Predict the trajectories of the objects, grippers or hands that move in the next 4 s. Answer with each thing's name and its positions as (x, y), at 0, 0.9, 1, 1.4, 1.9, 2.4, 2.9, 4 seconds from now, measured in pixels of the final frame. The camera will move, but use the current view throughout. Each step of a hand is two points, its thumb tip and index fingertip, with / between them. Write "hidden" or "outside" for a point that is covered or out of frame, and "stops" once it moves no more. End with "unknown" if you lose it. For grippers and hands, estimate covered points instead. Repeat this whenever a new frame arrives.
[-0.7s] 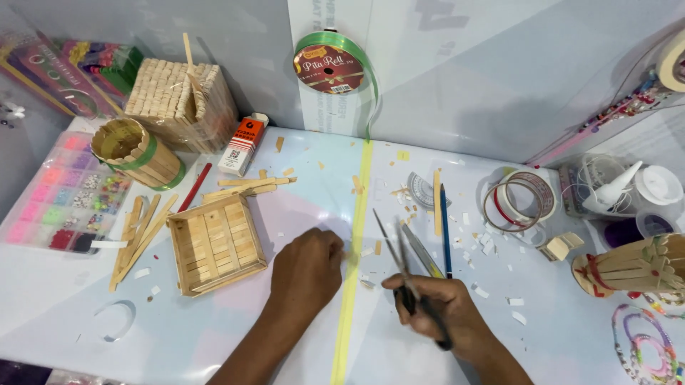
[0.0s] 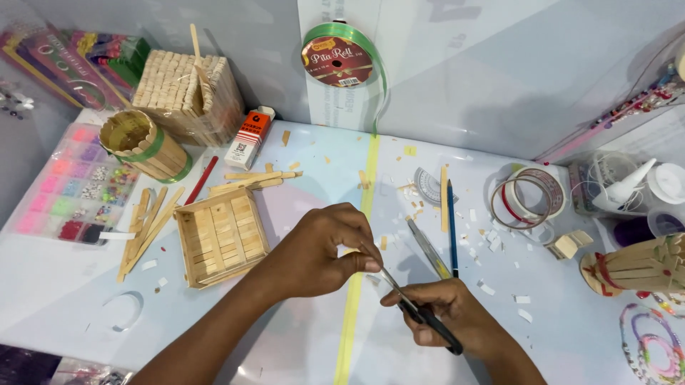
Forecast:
black-handled scissors: (404, 296) (419, 262) (417, 262) (415, 262) (406, 268) (408, 265) (423, 254) (449, 241)
left hand: (381, 264)/(383, 264) (387, 250)/(390, 247) (394, 262)/(395, 261) (394, 273)/(391, 267) (384, 281)/(370, 277) (385, 260)/(379, 269) (346, 198)/(350, 206) (405, 277)/(389, 275)
right hand: (414, 331)/(383, 303) (418, 267)/(432, 240) (420, 267)/(430, 240) (413, 272)/(422, 241) (406, 284)/(416, 247) (409, 271)/(417, 246) (422, 259)/(438, 238) (439, 253)/(464, 226)

